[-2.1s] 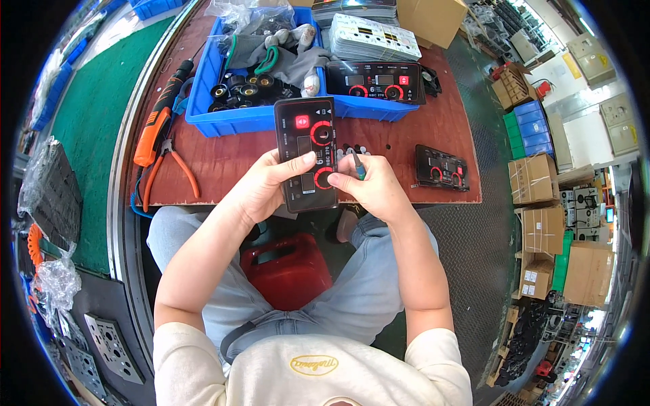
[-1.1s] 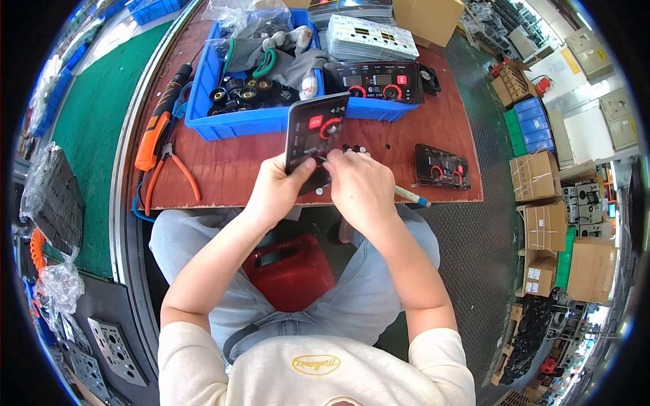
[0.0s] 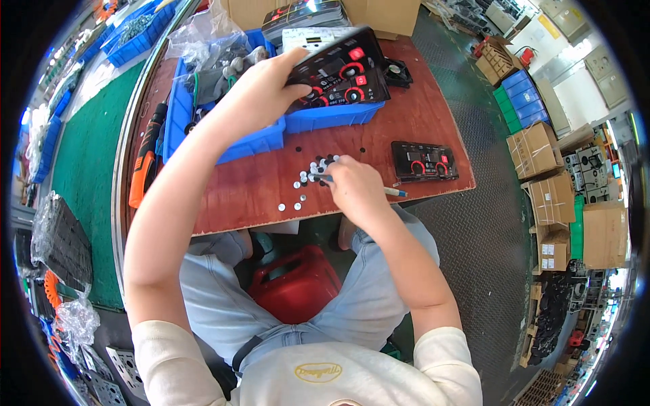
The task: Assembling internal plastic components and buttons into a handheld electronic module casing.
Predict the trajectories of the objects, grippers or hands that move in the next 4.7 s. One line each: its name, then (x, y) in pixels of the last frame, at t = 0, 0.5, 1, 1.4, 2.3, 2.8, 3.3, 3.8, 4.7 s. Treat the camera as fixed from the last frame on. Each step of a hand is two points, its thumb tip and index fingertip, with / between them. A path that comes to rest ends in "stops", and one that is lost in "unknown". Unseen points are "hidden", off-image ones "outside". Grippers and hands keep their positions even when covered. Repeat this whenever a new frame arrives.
craft knife with blue-green grip: (366, 187) (360, 189) (364, 190) (471, 160) (406, 180) (356, 192) (359, 186) (461, 191) (353, 188)
black faceplate with red dial markings: (335, 66) (341, 82) (326, 86) stops
black faceplate with red dial markings: (424, 160) (424, 160) (424, 160) (428, 162) (344, 169) (292, 183) (297, 187) (280, 168) (272, 188)
left hand: (306, 90)/(308, 65) (314, 86)/(320, 61) (306, 95)/(327, 77) (398, 155)/(401, 134) (330, 211)/(319, 138) (281, 224)/(265, 162) (286, 228)/(270, 165) (289, 217)/(259, 157) (280, 187)/(283, 182)
right hand: (336, 179)/(335, 178) (323, 183)/(319, 177) (325, 182)/(323, 176) (455, 152)/(455, 153) (379, 160)/(377, 161) (333, 157)/(327, 175) (327, 174)/(322, 172) (449, 160)/(453, 155) (307, 179)/(321, 174)

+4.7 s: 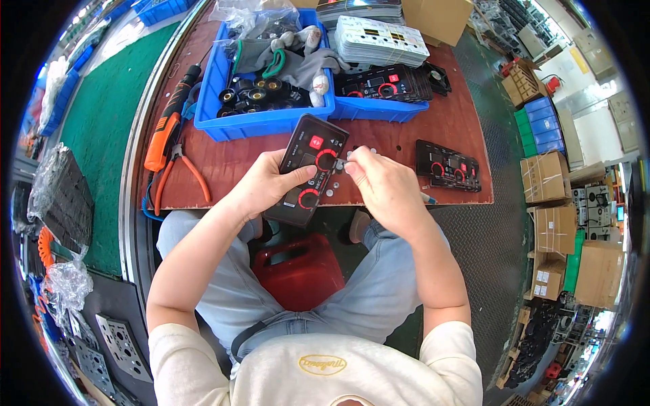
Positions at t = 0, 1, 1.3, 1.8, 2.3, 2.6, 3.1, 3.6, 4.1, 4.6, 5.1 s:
craft knife with blue-green grip: (391, 183) (404, 202) (398, 200) (393, 163) (406, 172) (413, 177) (424, 185) (422, 193) (419, 199) (413, 212) (412, 203)
black faceplate with red dial markings: (306, 171) (332, 177) (332, 173) (344, 176) (351, 179) (351, 185) (364, 196) (432, 161) (453, 165) stops
black faceplate with red dial markings: hidden hidden hidden hidden hidden hidden (326, 165) (330, 184) (322, 178) (340, 172) (324, 176)
left hand: (317, 171)/(319, 166) (320, 174)/(328, 148) (317, 170)/(323, 145) (334, 166)/(339, 159) (344, 179)/(355, 170) (342, 183)/(351, 175) (330, 167)/(343, 170) (340, 178)/(345, 170) (329, 178)/(331, 169) (333, 181)/(347, 154) (329, 182)/(333, 165)
right hand: (347, 167)/(361, 164) (343, 172)/(343, 168) (335, 169)/(339, 164) (364, 147)/(375, 122) (369, 159)/(379, 135) (370, 161)/(377, 143) (398, 170)/(407, 156) (427, 147)/(446, 141) (352, 179)/(358, 179) (351, 170)/(350, 169) (349, 171)/(353, 172)

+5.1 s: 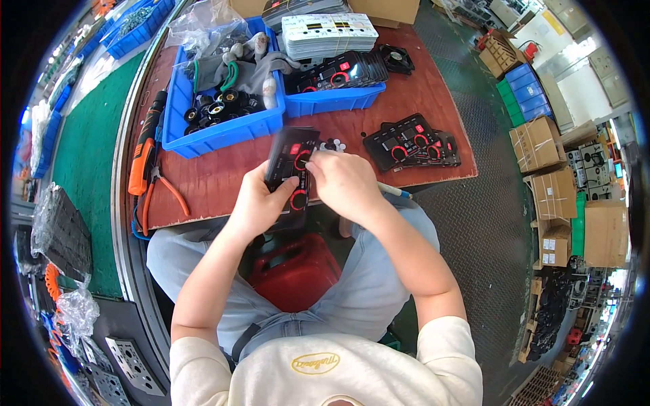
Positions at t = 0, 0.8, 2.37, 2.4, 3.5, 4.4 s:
black faceplate with red dial markings: (290, 175) (299, 171) (300, 188) (302, 189) (349, 148) (350, 142)
black faceplate with red dial markings: hidden hidden (303, 148) (303, 146) (283, 179) (301, 171)
left hand: (296, 179)/(298, 162) (295, 181)/(301, 150) (307, 191)/(314, 179) (308, 191)/(315, 179) (288, 168)/(299, 163) (294, 180)/(305, 154)
right hand: (315, 165)/(320, 166) (312, 165)/(315, 170) (329, 166)/(338, 154) (330, 167)/(337, 154) (379, 132)/(394, 130) (312, 170)/(312, 170)

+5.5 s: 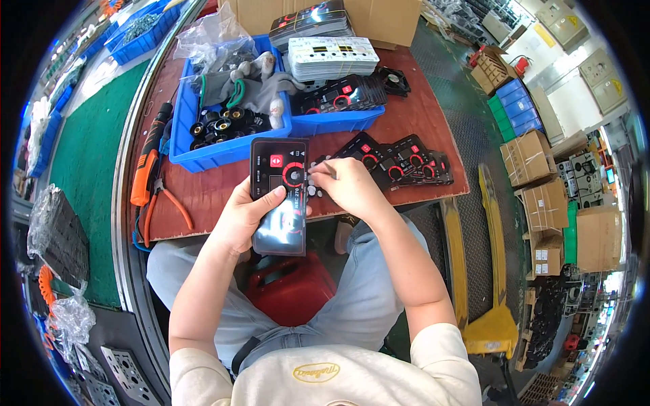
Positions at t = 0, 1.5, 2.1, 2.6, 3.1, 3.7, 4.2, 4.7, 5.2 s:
craft knife with blue-green grip: (331, 173) (370, 188) (316, 184) (375, 213) (342, 171) (323, 173) (343, 174) (395, 165) (398, 166)
black faceplate with red dial markings: (357, 156) (357, 156) (357, 156) (357, 156) (357, 156) (357, 156) (357, 156) (357, 156) (343, 166)
black faceplate with red dial markings: (279, 196) (262, 167) (268, 163) (308, 165) (267, 155) (279, 168) (300, 90) (333, 89) (328, 95)
left hand: (283, 186)/(288, 174) (269, 186)/(273, 175) (277, 185)/(283, 177) (286, 193)/(295, 169) (276, 175)/(282, 168) (274, 178)/(280, 168) (295, 103)/(297, 96) (310, 98)/(306, 77) (332, 103)/(322, 85)
right hand: (315, 178)/(316, 179) (389, 149)/(367, 158) (318, 187)/(317, 178) (308, 192)/(311, 188) (318, 178)/(318, 163) (307, 182)/(301, 179) (326, 175)/(328, 175) (377, 159)/(375, 161) (359, 152)/(377, 146)

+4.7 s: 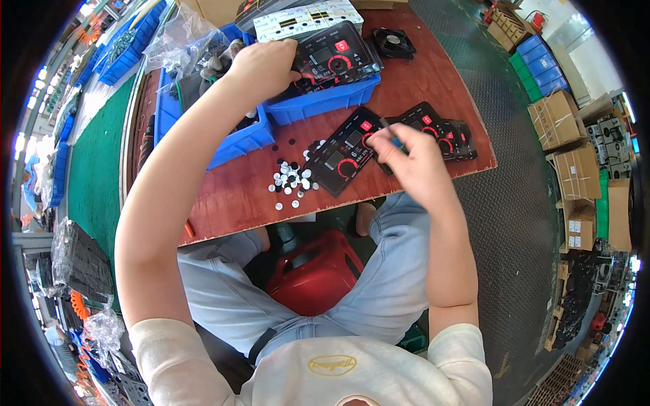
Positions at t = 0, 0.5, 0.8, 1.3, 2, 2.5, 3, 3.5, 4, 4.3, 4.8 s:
craft knife with blue-green grip: (398, 144) (406, 141) (370, 111) (433, 136) (388, 187) (334, 165) (323, 162) (327, 159) (326, 167) (380, 190) (378, 188)
black faceplate with red dial markings: (345, 151) (341, 149) (341, 149) (364, 148) (278, 185) (275, 197) (256, 196) (258, 190) (268, 165) (267, 159) (286, 149)
black faceplate with red dial markings: (319, 62) (309, 71) stops
left hand: (291, 79)/(281, 57) (310, 81)/(295, 62) (337, 176)/(330, 129) (345, 160)/(347, 136) (282, 186)/(285, 175) (278, 194)/(280, 176) (260, 191)/(262, 174) (260, 185)/(261, 172) (283, 197)/(293, 187) (277, 189)/(284, 178) (282, 190)/(285, 180)
right hand: (373, 140)/(374, 142) (358, 130)/(380, 120) (356, 130)/(376, 114) (396, 132)/(396, 126) (300, 178)/(312, 175) (303, 176)/(302, 162) (307, 170)/(307, 163) (301, 177)/(302, 164) (300, 164)/(319, 157) (296, 186)/(309, 178) (298, 185)/(308, 182)

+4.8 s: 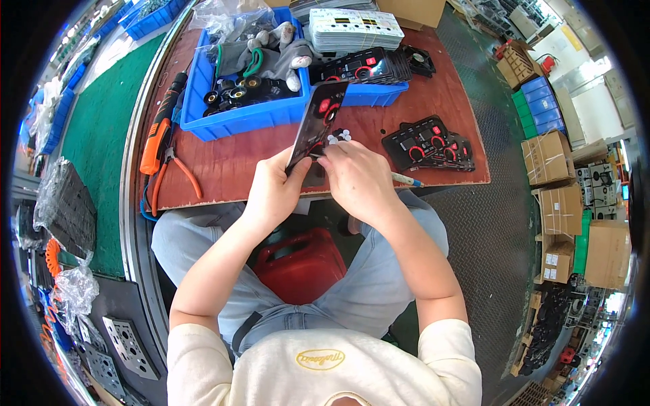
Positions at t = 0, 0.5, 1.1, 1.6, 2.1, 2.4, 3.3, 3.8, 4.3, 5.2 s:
craft knife with blue-green grip: (396, 177) (396, 184) (375, 159) (361, 159) (359, 168) (354, 173) (361, 179) (374, 195) (384, 199) (434, 176)
black faceplate with red dial markings: (416, 142) (416, 142) (416, 142) (416, 142) (416, 142) (416, 142) (427, 142) (440, 143) (444, 136) (411, 161)
black faceplate with red dial markings: (318, 129) (320, 130) (305, 136) (298, 135) (355, 51) (359, 63) (348, 64) stops
left hand: (309, 163)/(312, 156) (315, 162)/(321, 147) (314, 162)/(320, 148) (305, 163)/(309, 148) (331, 70)/(330, 50) (335, 73)/(335, 53) (412, 151)/(410, 117) (414, 155)/(432, 114) (416, 149)/(437, 108) (379, 161)/(406, 144)
right hand: (325, 161)/(334, 161) (327, 157)/(327, 158) (342, 161)/(336, 142) (325, 166)/(323, 160) (331, 155)/(334, 148) (325, 163)/(323, 157) (302, 162)/(301, 154) (318, 188)/(318, 176) (337, 195)/(337, 182) (418, 170)/(422, 159)

